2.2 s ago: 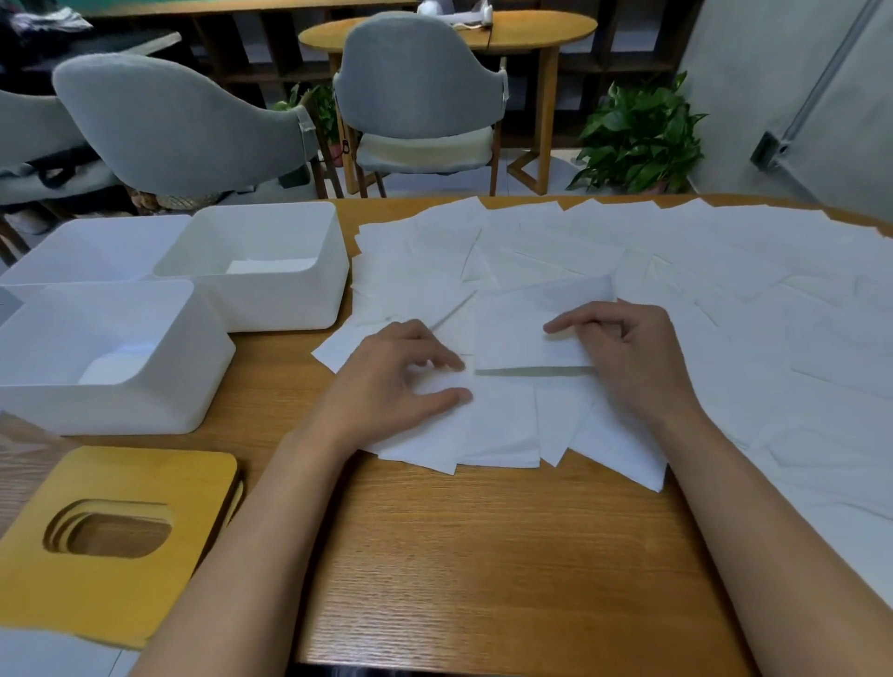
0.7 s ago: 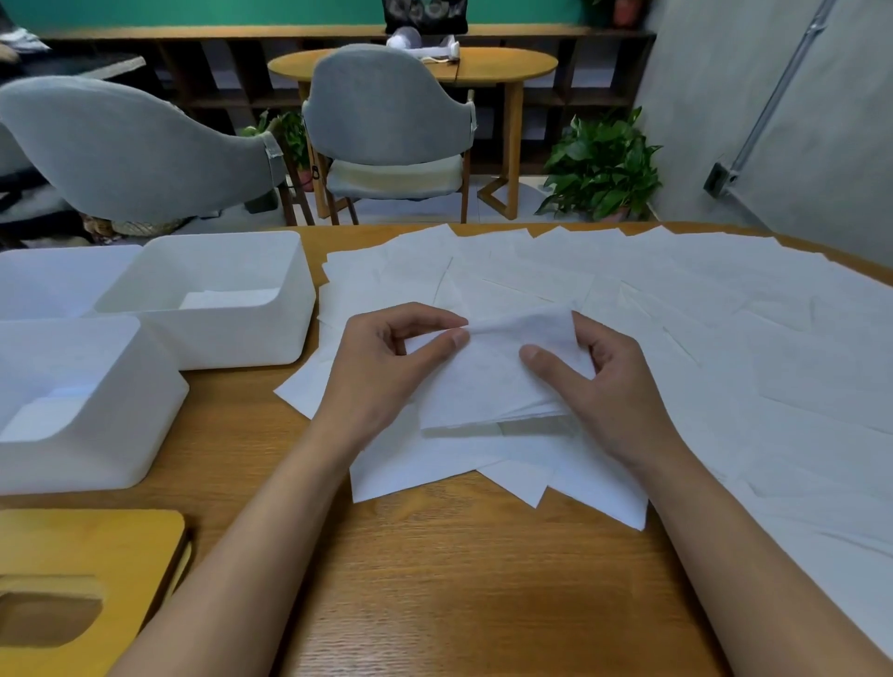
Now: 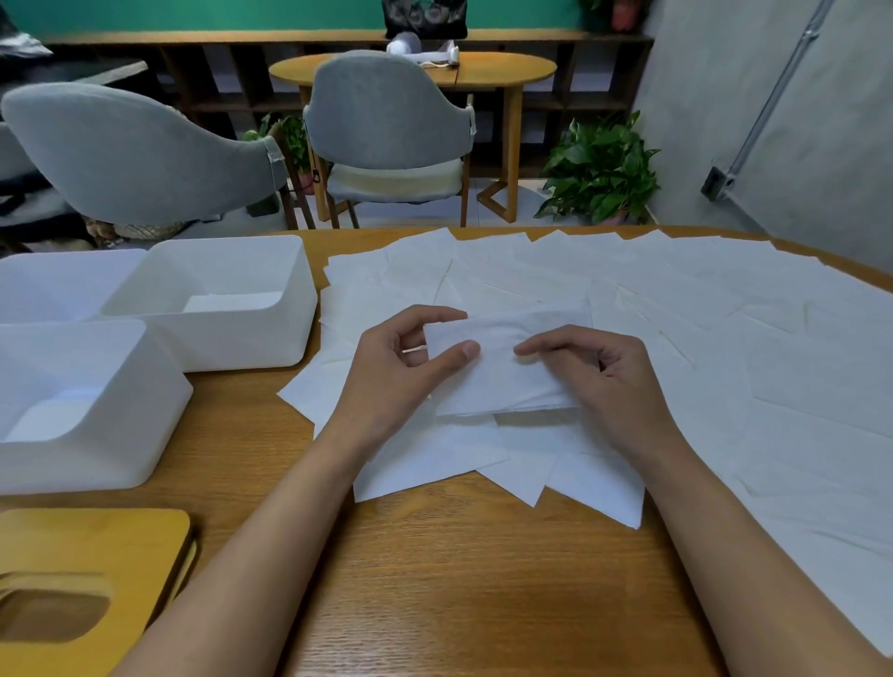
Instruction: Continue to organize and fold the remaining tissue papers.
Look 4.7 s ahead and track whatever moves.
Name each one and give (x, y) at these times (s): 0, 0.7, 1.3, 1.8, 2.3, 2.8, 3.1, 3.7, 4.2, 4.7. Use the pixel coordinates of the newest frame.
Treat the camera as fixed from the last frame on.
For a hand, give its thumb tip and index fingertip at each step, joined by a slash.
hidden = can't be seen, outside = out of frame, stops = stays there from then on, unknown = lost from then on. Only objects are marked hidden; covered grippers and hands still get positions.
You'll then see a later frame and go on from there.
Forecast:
stack of white tissues: (509, 363) (540, 345) (535, 331) (496, 391) (498, 391) (490, 384) (507, 363) (535, 345) (536, 346) (527, 324)
white tissue: (426, 452) (427, 451) (484, 413) (482, 405) hidden hidden hidden hidden hidden hidden
white tissue: (522, 458) (522, 458) (522, 458) (522, 458) (522, 458) (522, 458) (522, 458) (522, 458) (520, 447) (518, 392)
left hand: (468, 347)/(462, 320) (465, 409)/(475, 346) (499, 379)/(470, 341) (484, 360)/(467, 319) (483, 363)/(471, 326) (471, 355)/(469, 328) (460, 346)/(449, 325) (492, 426)/(493, 375) (496, 417)/(502, 406) (474, 364)/(484, 370)
right hand: (548, 350)/(522, 352) (566, 342)/(544, 321) (521, 351)/(513, 353) (501, 373)/(508, 296) (512, 366)/(533, 299) (520, 369)/(504, 375) (537, 360)/(516, 337) (568, 344)/(542, 331) (566, 344)/(542, 335) (556, 343)/(533, 335)

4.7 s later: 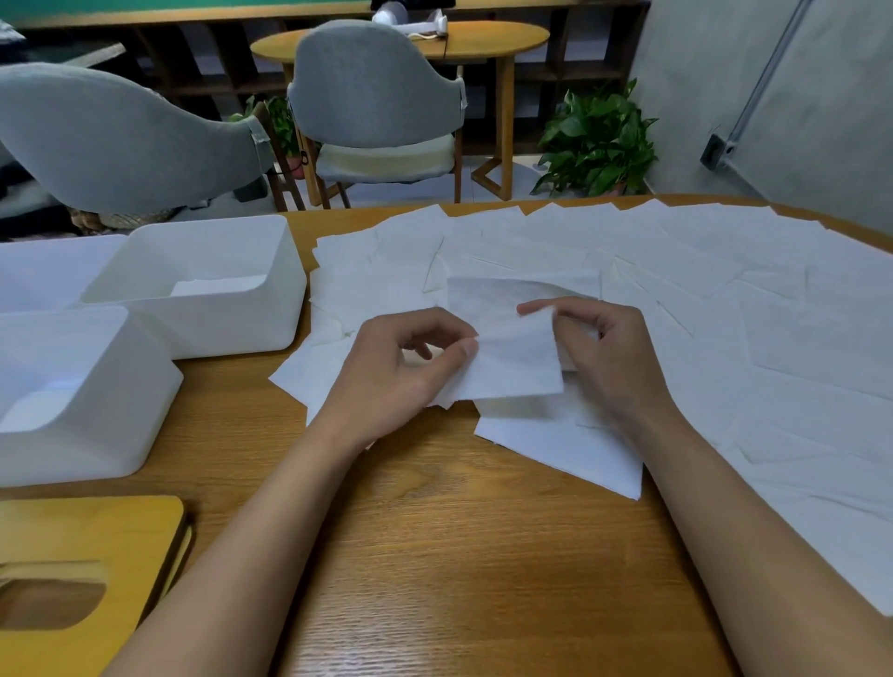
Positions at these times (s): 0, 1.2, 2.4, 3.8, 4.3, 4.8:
stack of white tissues: (519, 297) (492, 363) (518, 322) (500, 345) (494, 343) (539, 323)
white tissue: (569, 440) (569, 440) (565, 442) (494, 347) hidden hidden
left hand: (465, 340)/(476, 345) (470, 346)/(465, 314) (526, 445)/(529, 421) (459, 307)/(450, 277) (462, 317)/(451, 268) (507, 385)/(500, 357)
right hand: (549, 316)/(526, 308) (509, 338)/(509, 279) (544, 326)/(522, 302) (517, 326)/(542, 252) (507, 329)/(547, 247) (551, 324)/(525, 300)

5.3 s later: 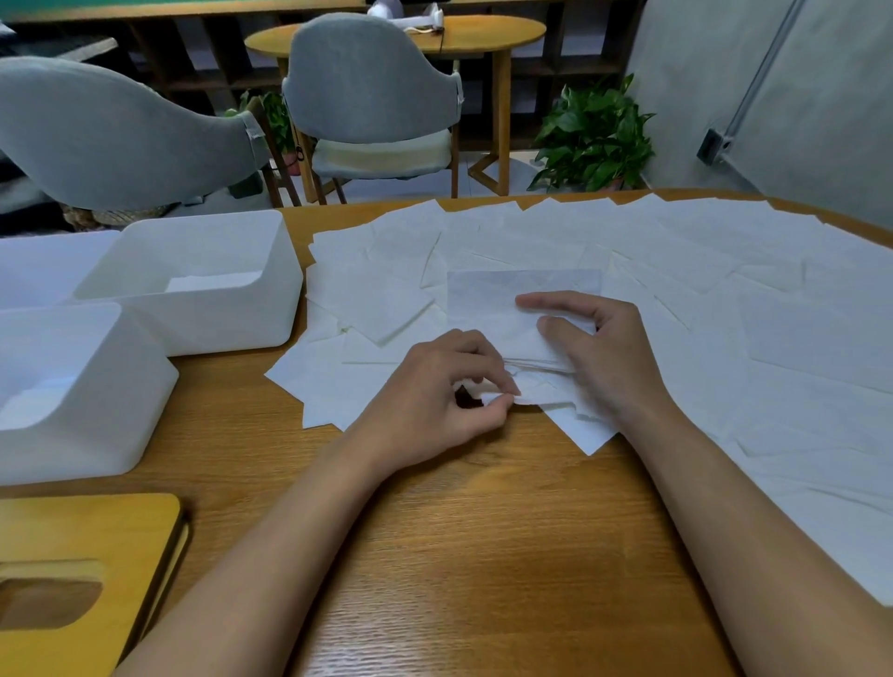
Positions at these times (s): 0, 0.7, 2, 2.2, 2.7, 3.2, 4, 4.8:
stack of white tissues: (519, 315) (501, 337) (516, 312) (514, 313) (519, 310) (518, 287) (497, 332) (521, 307)
white tissue: (527, 389) (501, 344) hidden hidden hidden hidden hidden hidden
white tissue: hidden (496, 394) (496, 394) (503, 384) (502, 367) (487, 345) hidden hidden
left hand: (507, 399)/(515, 394) (455, 312)/(450, 295) (509, 398)/(499, 374) (504, 395)/(505, 389) (481, 354)/(484, 352) (446, 303)/(449, 299) (464, 306)/(422, 260) (542, 422)/(560, 398)
right hand: (545, 319)/(521, 298) (514, 319)/(512, 327) (544, 320)/(520, 295) (542, 321)/(518, 296) (544, 316)/(521, 294) (523, 316)/(517, 320) (526, 313)/(558, 238) (555, 316)/(530, 293)

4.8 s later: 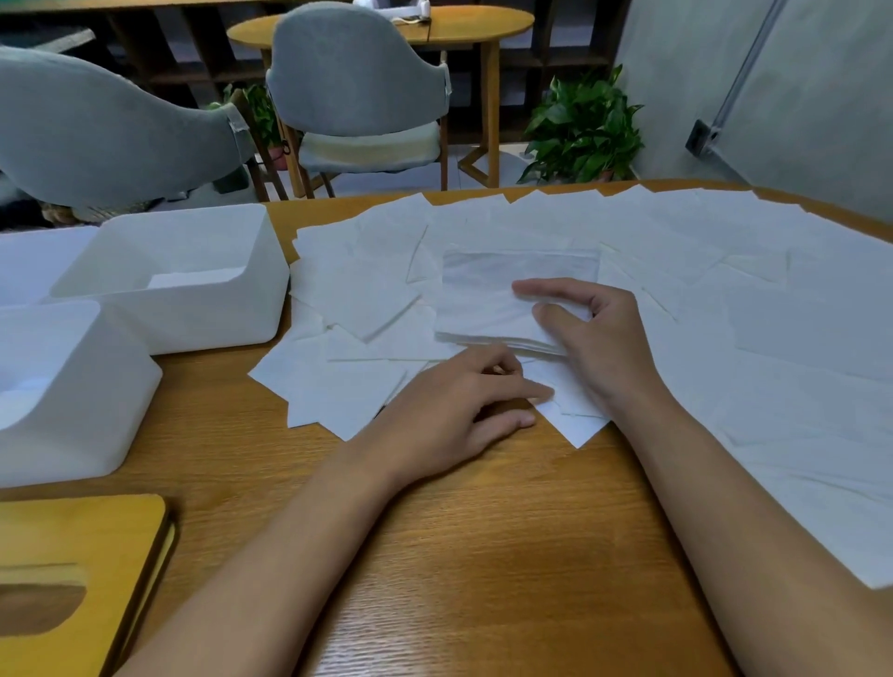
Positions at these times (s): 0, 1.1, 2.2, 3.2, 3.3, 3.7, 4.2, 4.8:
stack of white tissues: (509, 299) (508, 297) (528, 277) (491, 312) (485, 313) (520, 289) (518, 292) (505, 282)
white tissue: (565, 405) (559, 379) (465, 321) hidden hidden hidden hidden hidden
white tissue: hidden hidden hidden hidden hidden (435, 356) (434, 355) (475, 344)
left hand: (531, 413)/(549, 389) (502, 355)/(507, 356) (426, 291)/(420, 280) (455, 299)/(426, 242) (452, 306)/(422, 239) (466, 352)/(449, 338) (441, 353)/(441, 344) (461, 316)/(465, 293)
right hand: (543, 307)/(518, 284) (542, 306)/(519, 283) (509, 312)/(497, 294) (515, 301)/(552, 229) (512, 306)/(512, 257) (542, 302)/(522, 278) (542, 302)/(522, 280) (496, 331)/(491, 312)

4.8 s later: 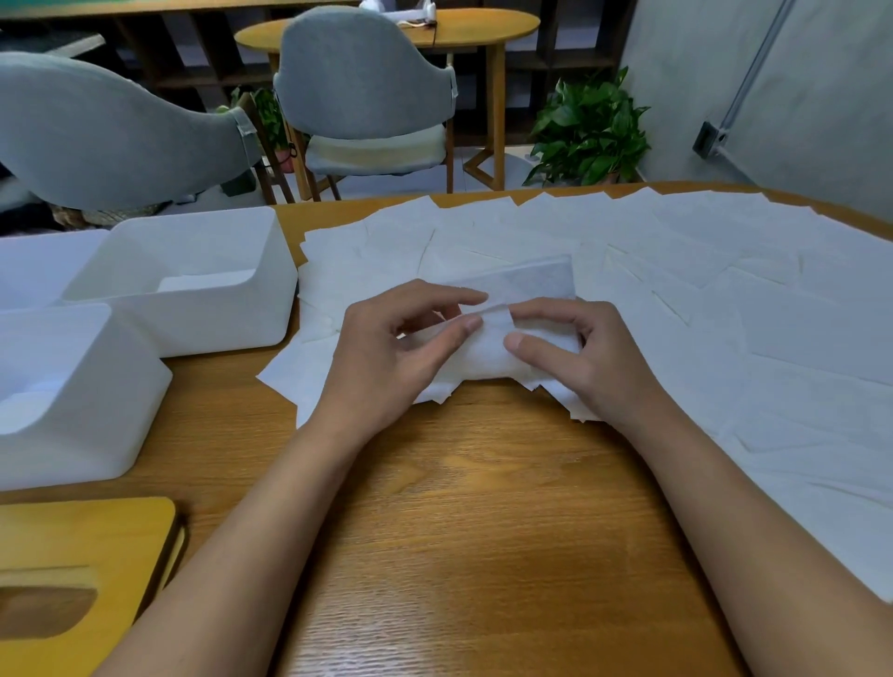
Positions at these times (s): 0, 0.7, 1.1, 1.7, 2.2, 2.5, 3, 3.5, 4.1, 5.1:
stack of white tissues: (516, 286) (486, 340) (489, 331) (484, 320) (516, 302) (515, 304) (516, 304) (514, 304) (511, 302) (556, 297)
white tissue: hidden hidden hidden hidden (444, 367) (445, 368) (440, 367) (468, 391) (478, 366) (470, 336)
left hand: (472, 320)/(476, 298) (461, 311)/(444, 268) (455, 297)/(422, 255) (450, 298)/(426, 254) (476, 384)/(453, 364) (469, 381)/(462, 367) (455, 375)/(443, 374) (495, 418)/(480, 392) (481, 373)/(479, 372) (445, 329)/(455, 307)
right hand: (507, 335)/(502, 316) (494, 334)/(502, 247) (507, 318)/(538, 226) (505, 325)/(506, 247) (540, 312)/(516, 296) (541, 312)/(517, 299) (541, 312)/(517, 298) (540, 313)/(515, 298) (535, 318)/(509, 302) (540, 301)/(534, 308)

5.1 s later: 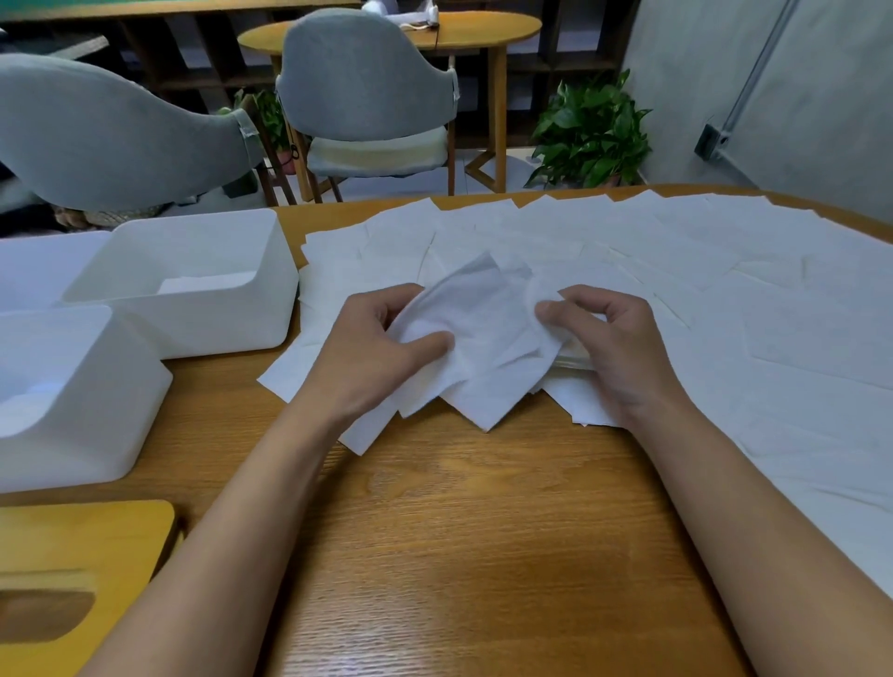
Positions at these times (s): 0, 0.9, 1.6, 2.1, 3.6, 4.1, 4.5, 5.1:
stack of white tissues: (558, 300) (514, 370) (535, 368) (488, 347) (479, 335) (490, 329) (487, 333) (487, 305)
white tissue: (472, 339) (467, 320) (494, 335) (484, 344) hidden hidden hidden hidden
white tissue: hidden hidden hidden hidden (366, 425) (374, 387) (378, 380) (465, 369)
left hand: (446, 332)/(456, 310) (444, 305)/(445, 283) (469, 323)/(467, 311) (457, 310)/(462, 318) (440, 310)/(424, 262) (415, 404)/(390, 362) (386, 360)/(381, 373) (431, 342)/(441, 334)
right hand: (542, 304)/(536, 311) (515, 321)/(525, 241) (559, 262)/(497, 299) (512, 326)/(514, 247) (513, 337)/(488, 315) (520, 333)/(497, 306) (510, 325)/(491, 311) (499, 325)/(496, 327)

